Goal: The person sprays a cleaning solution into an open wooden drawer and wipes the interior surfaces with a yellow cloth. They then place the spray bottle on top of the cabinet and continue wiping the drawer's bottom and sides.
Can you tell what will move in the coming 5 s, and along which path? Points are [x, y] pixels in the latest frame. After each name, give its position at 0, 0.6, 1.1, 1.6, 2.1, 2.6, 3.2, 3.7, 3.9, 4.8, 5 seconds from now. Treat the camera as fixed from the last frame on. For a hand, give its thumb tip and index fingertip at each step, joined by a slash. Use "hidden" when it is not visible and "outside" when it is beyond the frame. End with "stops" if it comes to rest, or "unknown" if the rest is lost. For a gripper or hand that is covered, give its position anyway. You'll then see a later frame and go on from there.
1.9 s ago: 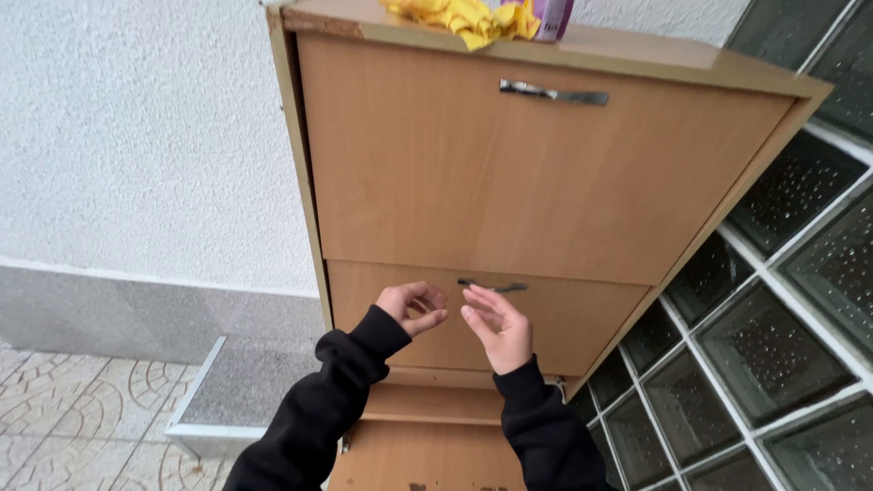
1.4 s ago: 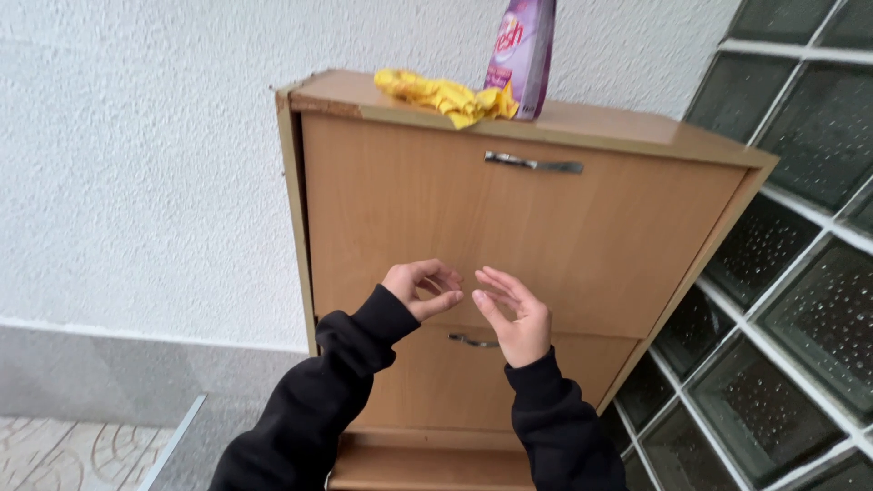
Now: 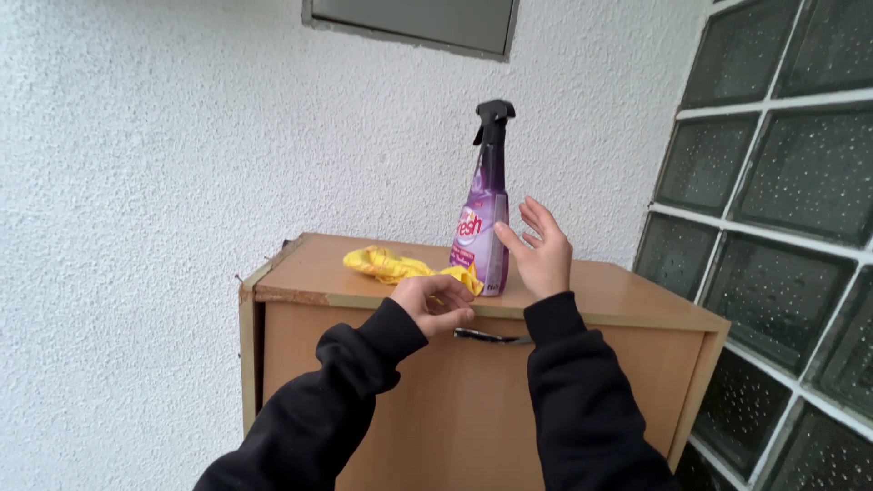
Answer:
purple spray bottle: [483, 215] [480, 221] [481, 222] [507, 225] [512, 391] outside outside outside outside outside outside
left hand: [474, 318]/[469, 302] [457, 294]/[454, 280] [439, 296]/[436, 282] [466, 310]/[463, 293] [448, 405]/[445, 386] outside outside outside outside outside outside
right hand: [492, 227]/[526, 200] [466, 137]/[500, 131] [458, 145]/[468, 135] [496, 107]/[509, 108] [503, 288]/[510, 273] outside outside outside outside outside outside

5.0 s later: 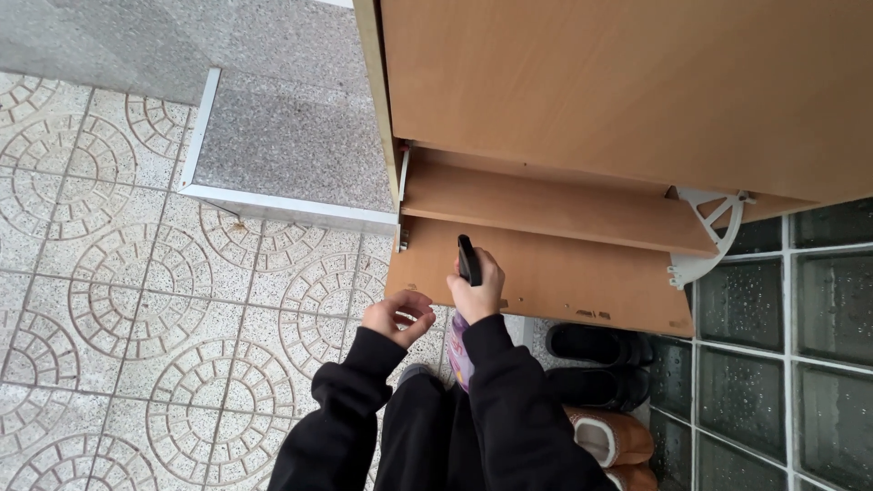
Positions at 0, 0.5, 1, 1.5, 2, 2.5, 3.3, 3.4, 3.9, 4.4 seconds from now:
purple spray bottle: [461, 330] [490, 346] [524, 351] [556, 357] [576, 366] [596, 371] [641, 379] [646, 380] [652, 395] [616, 426]
left hand: [433, 319]/[430, 306] [463, 326]/[459, 313] [489, 332]/[487, 319] [516, 339]/[514, 324] [537, 339]/[535, 325] [561, 347]/[559, 332] [588, 350]/[587, 336] [591, 350]/[589, 336] [603, 356]/[601, 343] [602, 372]/[604, 358]
right hand: [457, 278]/[458, 267] [494, 296]/[497, 289] [532, 303]/[538, 292] [563, 308]/[571, 294] [587, 311]/[595, 301] [610, 322]/[618, 316] [659, 331]/[672, 323] [665, 331]/[678, 325] [676, 347]/[688, 339] [639, 380]/[642, 372]

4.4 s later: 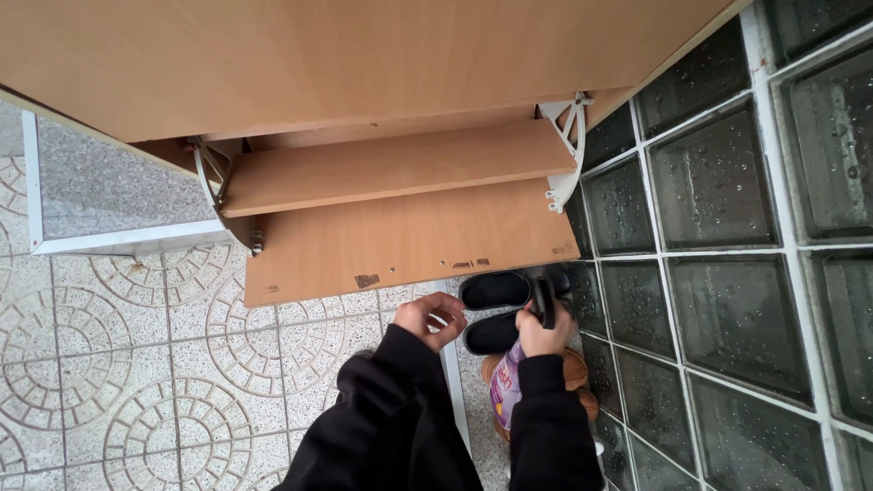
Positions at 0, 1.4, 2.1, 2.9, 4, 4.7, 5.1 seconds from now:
purple spray bottle: [509, 371] [419, 380] [388, 386] [361, 388] [329, 394] [295, 402] [295, 399]
left hand: [460, 327]/[462, 312] [386, 340]/[385, 326] [352, 343]/[352, 330] [334, 346]/[334, 333] [303, 350]/[302, 336] [270, 358]/[270, 347] [267, 362]/[265, 352]
right hand: [525, 318]/[526, 310] [413, 334]/[414, 325] [387, 335]/[388, 330] [357, 342]/[354, 333] [319, 344]/[318, 340] [285, 355]/[288, 354] [286, 364]/[271, 348]

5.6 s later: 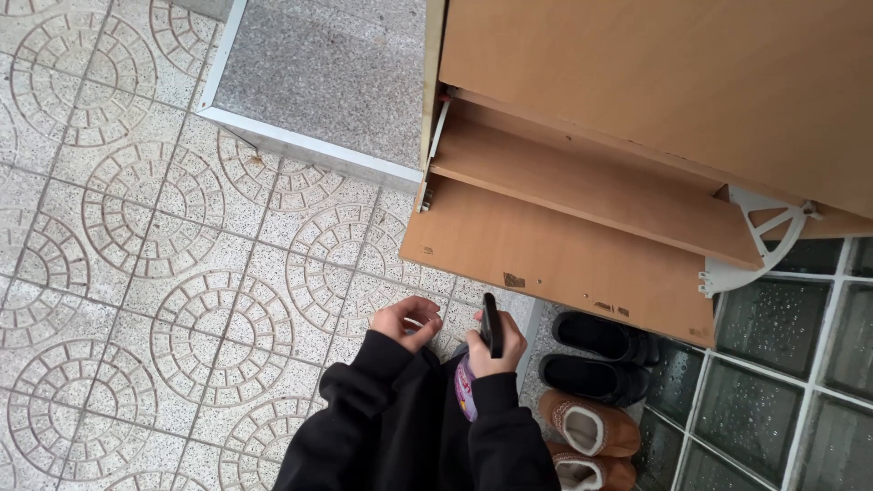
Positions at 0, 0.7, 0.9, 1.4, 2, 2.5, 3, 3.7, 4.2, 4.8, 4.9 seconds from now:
purple spray bottle: [467, 374] [497, 386] [504, 380] [561, 386] [650, 430] outside outside hidden hidden hidden hidden
left hand: [440, 325]/[438, 313] [477, 328]/[476, 318] [490, 332]/[488, 321] [532, 328]/[526, 313] [609, 341]/[599, 324] [810, 349]/[783, 310] outside unknown
right hand: [474, 332]/[477, 321] [510, 342]/[513, 321] [519, 337]/[521, 311] [570, 343]/[581, 322] [668, 381]/[699, 323] outside unknown

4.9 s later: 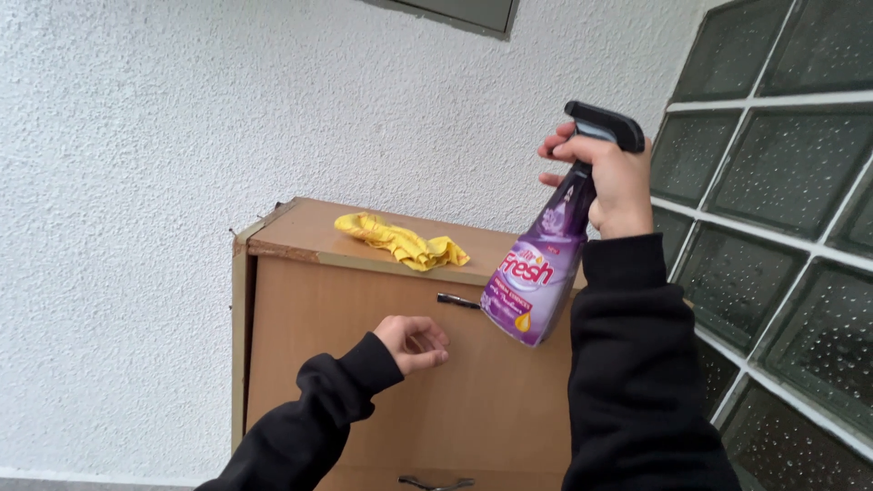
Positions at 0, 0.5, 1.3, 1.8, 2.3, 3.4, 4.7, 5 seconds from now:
purple spray bottle: [543, 250] [525, 202] [506, 200] stops
yellow cloth: [402, 241] [402, 241] [402, 241] [402, 241] [402, 241] [385, 236] outside outside
left hand: [443, 359]/[445, 347] [430, 355]/[427, 349] [414, 363]/[410, 357] [432, 385]/[429, 377] [437, 402]/[433, 394] [370, 417]/[365, 412] outside outside
right hand: [555, 152]/[559, 132] [533, 100]/[541, 92] [500, 121]/[511, 131] [529, 191]/[549, 183] [480, 235]/[499, 213] [379, 243]/[385, 234] outside outside

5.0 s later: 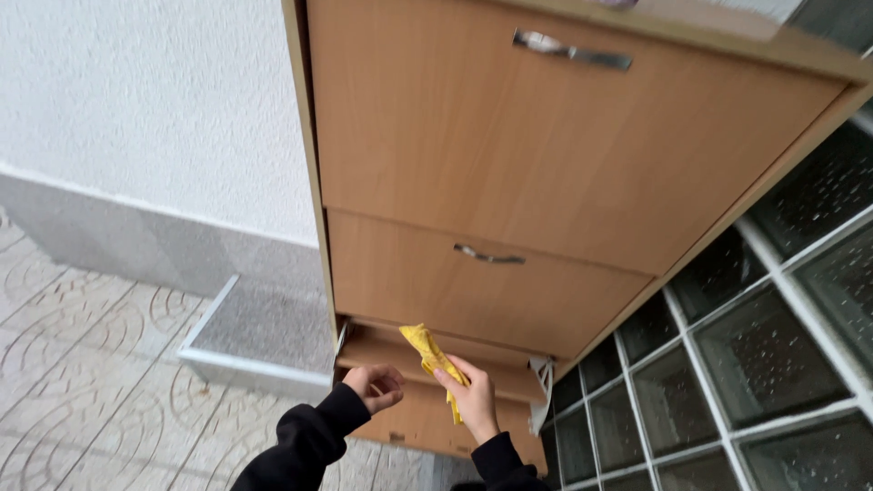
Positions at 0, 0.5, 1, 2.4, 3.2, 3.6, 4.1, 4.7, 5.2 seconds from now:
yellow cloth: [435, 361] [433, 400] [433, 415] [380, 354] [413, 357] [478, 371] [375, 350] [443, 365] [381, 359]
left hand: [400, 395]/[400, 388] [405, 436]/[400, 426] [403, 432]/[400, 423] [354, 424]/[355, 417] [356, 426]/[356, 421] [367, 426]/[368, 420] [349, 425]/[351, 419] [367, 429]/[368, 421] [344, 438]/[345, 433]
right hand: [435, 371]/[442, 353] [435, 414]/[448, 397] [434, 424]/[442, 409] [377, 357]/[383, 348] [407, 363]/[414, 366] [469, 379]/[474, 384] [368, 356]/[370, 353] [439, 373]/[443, 367] [381, 374]/[382, 357]

